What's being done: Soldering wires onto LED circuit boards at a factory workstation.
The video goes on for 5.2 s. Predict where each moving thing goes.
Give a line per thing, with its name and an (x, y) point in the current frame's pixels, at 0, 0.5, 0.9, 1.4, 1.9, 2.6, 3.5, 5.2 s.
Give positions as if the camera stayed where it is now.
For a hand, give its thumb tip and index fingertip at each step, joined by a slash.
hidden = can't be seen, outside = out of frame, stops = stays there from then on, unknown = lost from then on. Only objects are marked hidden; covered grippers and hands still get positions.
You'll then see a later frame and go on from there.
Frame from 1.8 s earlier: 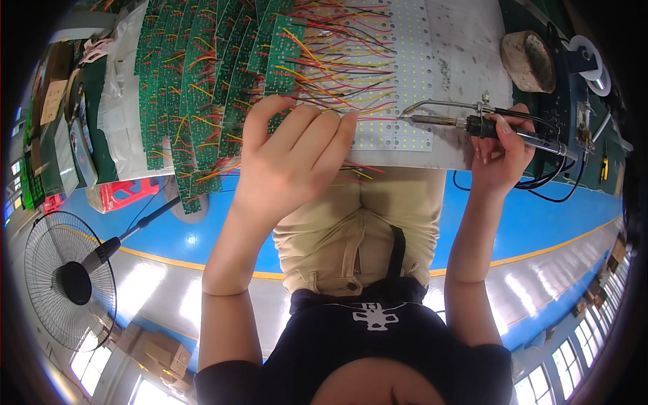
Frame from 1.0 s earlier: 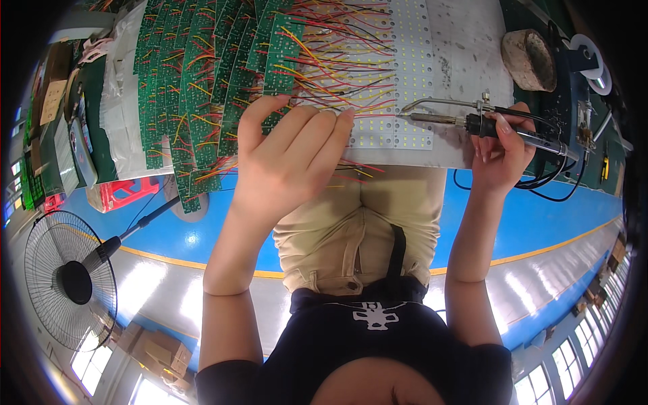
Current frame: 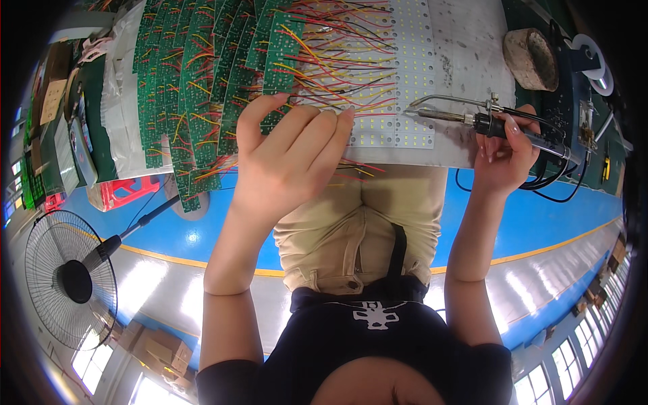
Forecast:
left hand: (328, 134)/(348, 116) (281, 153)/(269, 123) (269, 165)/(269, 146) (275, 159)/(282, 143) (278, 149)/(280, 143) (321, 157)/(325, 150) (361, 135)/(363, 133) (357, 123)/(360, 126)
right hand: (512, 122)/(502, 120) (514, 124)/(508, 120) (513, 121)/(502, 116) (515, 122)/(507, 118) (514, 123)/(503, 117) (511, 121)/(505, 121) (508, 125)/(496, 122) (495, 119)/(494, 121)

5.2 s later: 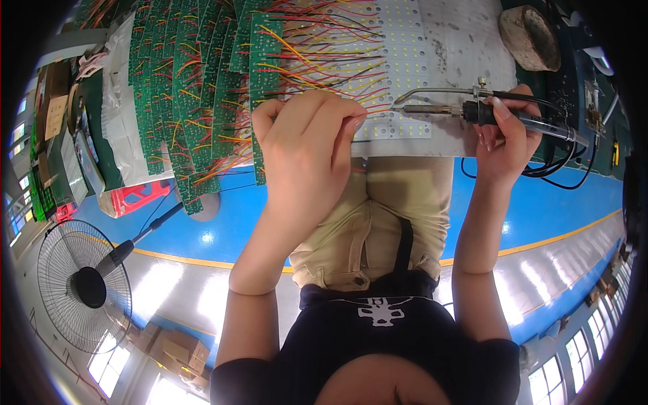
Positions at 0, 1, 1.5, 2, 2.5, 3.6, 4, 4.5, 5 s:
left hand: (351, 117)/(354, 120) (343, 138)/(363, 122) (340, 136)/(371, 119) (342, 138)/(370, 118) (343, 137)/(370, 117) (354, 133)/(364, 116) (359, 122)/(364, 117) (363, 115)/(365, 113) unknown
right hand: (497, 104)/(496, 106) (509, 110)/(505, 112) (503, 109)/(498, 109) (500, 110)/(496, 108) (499, 108)/(496, 109) (511, 111)/(501, 110) (506, 109)/(499, 108) stops

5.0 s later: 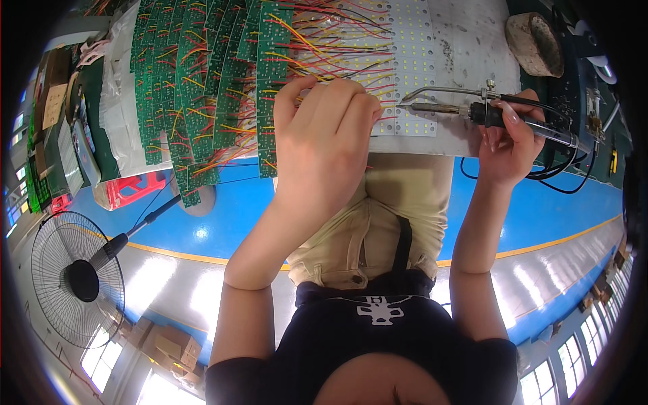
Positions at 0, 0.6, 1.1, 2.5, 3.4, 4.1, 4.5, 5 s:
green circuit board strip with wires: (271, 78) (271, 78) (275, 82) (282, 65) (281, 63) (282, 58) stops

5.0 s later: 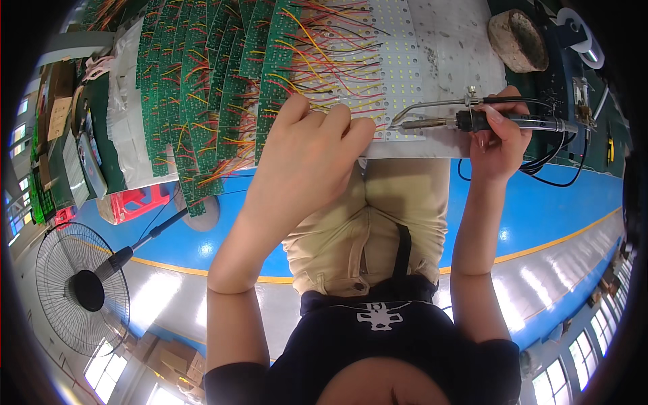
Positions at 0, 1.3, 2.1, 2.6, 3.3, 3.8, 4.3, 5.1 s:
soldering iron with solder feed tube: (470, 120) (468, 125) (472, 124) (471, 123) (499, 132) (477, 130) (473, 131) (471, 131)
right hand: (493, 111)/(486, 110) (482, 116)/(486, 114) (492, 123)/(488, 117) (496, 118)/(489, 114) (522, 124)/(532, 122) (498, 123)/(498, 124) (493, 124)/(494, 128) (490, 123)/(491, 126)

